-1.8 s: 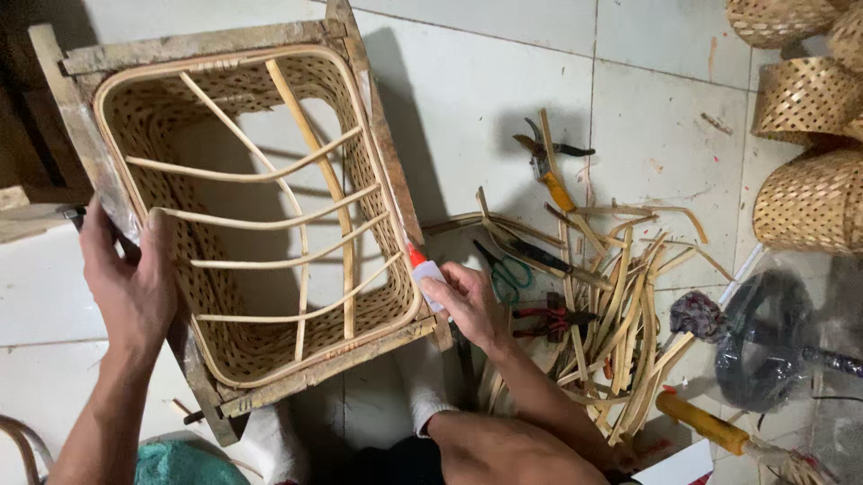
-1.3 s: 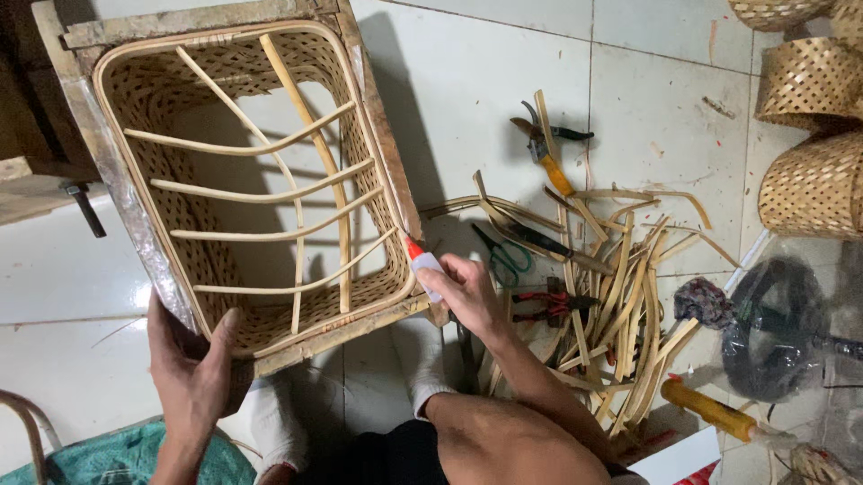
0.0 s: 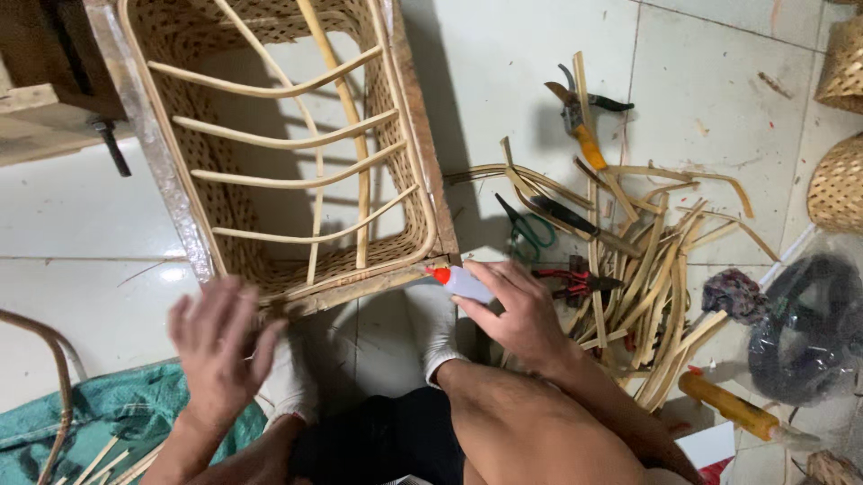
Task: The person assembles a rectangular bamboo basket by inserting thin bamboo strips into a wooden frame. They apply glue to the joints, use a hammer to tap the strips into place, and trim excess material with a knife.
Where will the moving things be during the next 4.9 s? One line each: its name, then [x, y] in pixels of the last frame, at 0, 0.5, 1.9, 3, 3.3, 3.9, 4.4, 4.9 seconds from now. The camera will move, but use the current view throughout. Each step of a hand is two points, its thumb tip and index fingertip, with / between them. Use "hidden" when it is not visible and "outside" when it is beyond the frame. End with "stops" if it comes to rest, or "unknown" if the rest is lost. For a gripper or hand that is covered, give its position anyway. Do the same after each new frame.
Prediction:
wooden mold frame holding a woven bamboo basket: [276, 124] [277, 118] [291, 114] [300, 105] [299, 106] [302, 96] [300, 88] [296, 83]
small glue bottle with red cap: [465, 283] [448, 267] [387, 267] [337, 274] [334, 276] [303, 206] [212, 188] [191, 147]
left hand: [280, 319]/[248, 283] [268, 331]/[287, 294] [260, 308]/[214, 268] [271, 307]/[221, 262] [271, 307]/[218, 262] [237, 291]/[224, 259] [230, 263]/[220, 238] [227, 265]/[214, 236]
right hand: [458, 304]/[470, 267] [457, 284]/[455, 248] [404, 282]/[391, 248] [352, 287]/[337, 256] [347, 292]/[336, 257] [325, 198]/[301, 180] [224, 156]/[191, 156] [189, 119]/[171, 114]

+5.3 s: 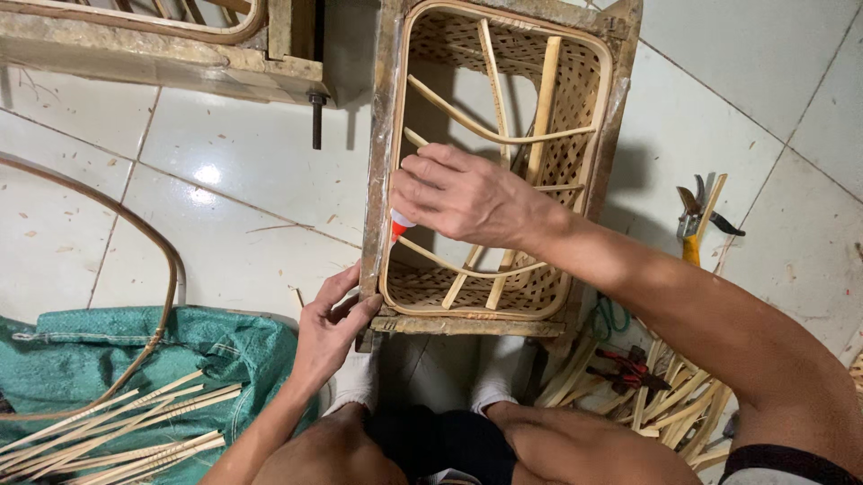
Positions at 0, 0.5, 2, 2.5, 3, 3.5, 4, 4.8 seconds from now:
wooden mold frame holding a woven bamboo basket: [492, 164] [490, 163] [485, 169] [482, 167] [478, 169] [472, 169] [469, 171] [466, 177]
small glue bottle with red cap: [403, 218] [419, 146] [412, 75] [415, 46] outside outside outside [539, 4]
left hand: [374, 302]/[365, 264] [369, 301]/[364, 262] [365, 301]/[361, 260] [364, 297]/[359, 253] [361, 294]/[356, 252] [358, 292]/[354, 251] [356, 294]/[350, 255] [355, 298]/[350, 259]
right hand: [417, 188]/[397, 185] [426, 123]/[419, 113] [425, 33]/[404, 29] [421, 4]/outside outside outside [508, 20]/outside [545, 15]/outside

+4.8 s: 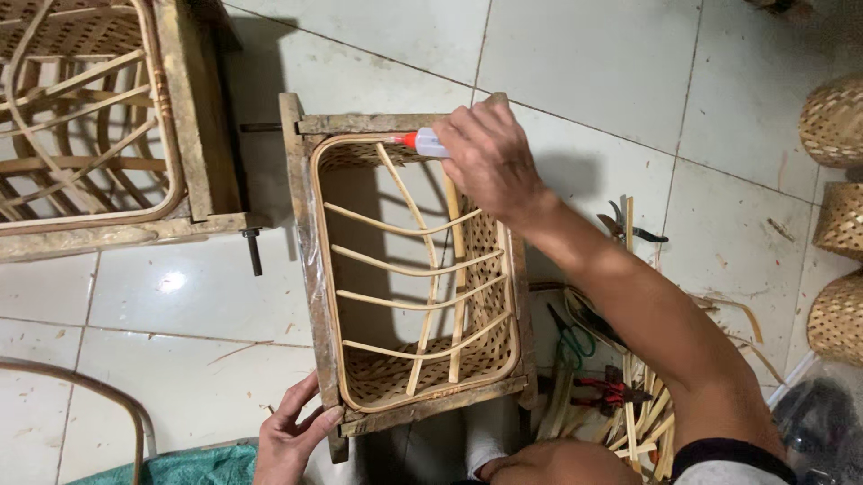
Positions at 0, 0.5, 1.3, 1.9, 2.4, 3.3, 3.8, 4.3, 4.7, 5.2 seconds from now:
wooden mold frame holding a woven bamboo basket: [414, 267] [405, 269] [399, 270] [375, 270] [371, 270] [373, 269] [378, 268] [382, 270] [392, 271] [398, 271]
small glue bottle with red cap: [429, 141] [478, 146] [497, 150] [528, 266] [533, 256] [529, 320] [539, 369] [536, 392] [554, 442] [543, 431]
left hand: [335, 412]/[323, 373] [331, 417]/[320, 380] [327, 423]/[316, 388] [361, 436]/[332, 392] [350, 434]/[318, 397] [349, 448]/[325, 407] [359, 451]/[334, 410] [362, 456]/[335, 419] [369, 471]/[336, 427] [372, 453]/[353, 424]
right hand: [436, 147]/[432, 120] [484, 150]/[483, 126] [498, 158]/[504, 136] [530, 267]/[522, 276] [532, 258]/[520, 261] [534, 325]/[528, 333] [543, 380]/[538, 384] [540, 399]/[534, 403] [551, 464]/[559, 430] [549, 441]/[556, 417]

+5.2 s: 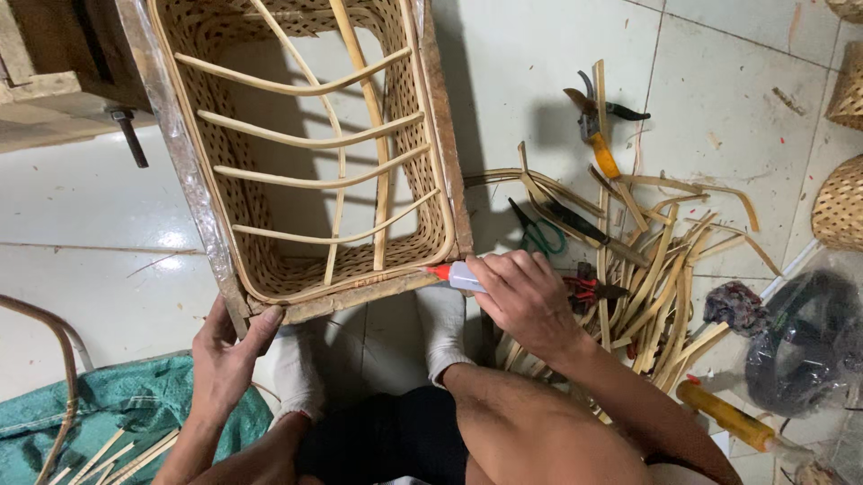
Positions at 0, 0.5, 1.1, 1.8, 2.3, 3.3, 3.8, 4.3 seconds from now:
wooden mold frame holding a woven bamboo basket: [303, 128] [309, 126] [323, 117] [332, 106] [334, 103] [317, 117] stops
wooden mold frame with basket and crisscrossed bamboo braces: [57, 67] [57, 67] [57, 67] [57, 67] [57, 67] [57, 67] outside outside
small glue bottle with red cap: [462, 276] [481, 274] [444, 275] [400, 280] [384, 281] [553, 11] [517, 48] [509, 60]
left hand: [275, 312]/[261, 290] [277, 314]/[263, 287] [279, 308]/[257, 274] [273, 304]/[245, 263] [275, 304]/[242, 262] [71, 157]/[37, 135] outside outside
right hand: [473, 290]/[472, 257] [493, 289]/[489, 256] [447, 298]/[438, 258] [394, 293]/[383, 264] [374, 299]/[362, 267] [509, 5]/outside outside [471, 15]/[495, 13]

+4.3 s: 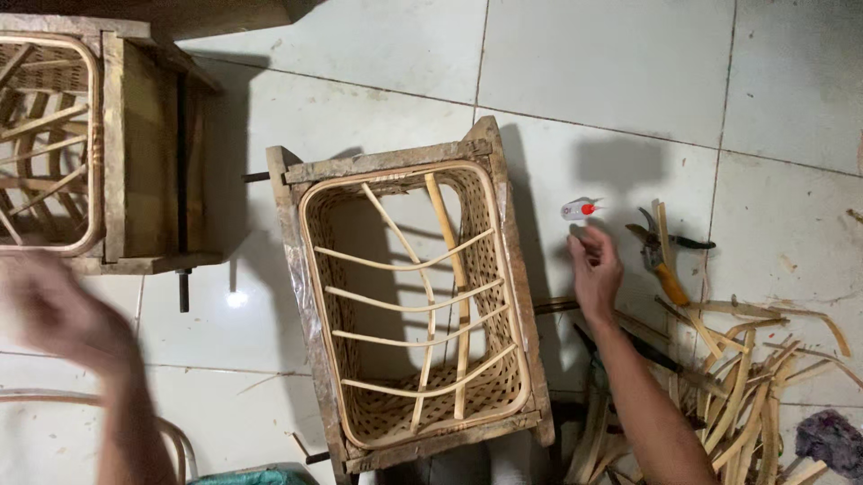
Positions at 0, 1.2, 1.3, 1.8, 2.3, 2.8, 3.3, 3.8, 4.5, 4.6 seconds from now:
wooden mold frame holding a woven bamboo basket: [411, 299] [405, 227] [409, 212] [408, 243] [407, 246] [382, 258] [391, 251] stops
knife with dark blade and wooden handle: [663, 360] [663, 360] [663, 360] [663, 360] [663, 360] [663, 360] [684, 385] [629, 435] stops
left hand: [46, 242]/[49, 230] [116, 409]/[205, 297] [202, 387]/[261, 324] [369, 394]/[359, 376] [288, 431]/[241, 416] [442, 469]/[420, 392] [466, 427]/[462, 390] [502, 422]/[504, 374] [480, 420]/[503, 379] [480, 418]/[504, 378]
right hand: [563, 224]/[581, 211] [681, 388]/[655, 263] [602, 368]/[620, 281] [492, 391]/[490, 379] [528, 402]/[527, 396] [635, 420]/[634, 413] [671, 380]/[673, 362] [612, 468]/[587, 417] [606, 454]/[574, 404] [604, 448]/[574, 404]

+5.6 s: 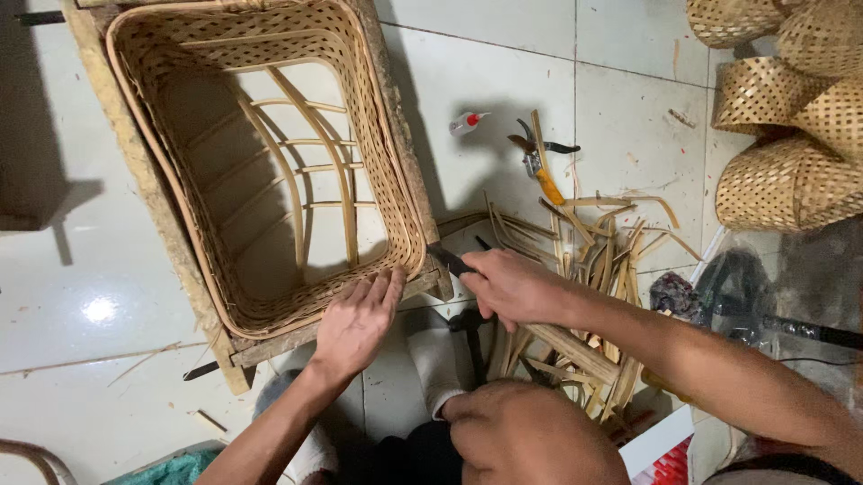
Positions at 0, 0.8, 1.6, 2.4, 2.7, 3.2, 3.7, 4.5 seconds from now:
wooden mold frame holding a woven bamboo basket: [267, 164] [286, 150] [276, 150] [277, 130] [275, 128] [265, 136] [282, 134] [289, 131]
knife with dark blade and wooden handle: [520, 311] [431, 321] [374, 381] [286, 85] [226, 80] [146, 89] [41, 95] outside
left hand: [370, 303]/[393, 260] [188, 319]/[158, 284] [244, 300]/[175, 262] [257, 280]/[205, 246] [251, 280]/[204, 244] [244, 284]/[183, 248] [234, 253]/[153, 218] [231, 171]/[107, 139]
right hand: [464, 281]/[475, 293] [414, 332]/[380, 295] [305, 384]/[292, 330] [221, 162]/[207, 144] [203, 158]/[226, 146] [181, 174]/[209, 168] [31, 131]/[57, 125] [165, 37]/[158, 7]

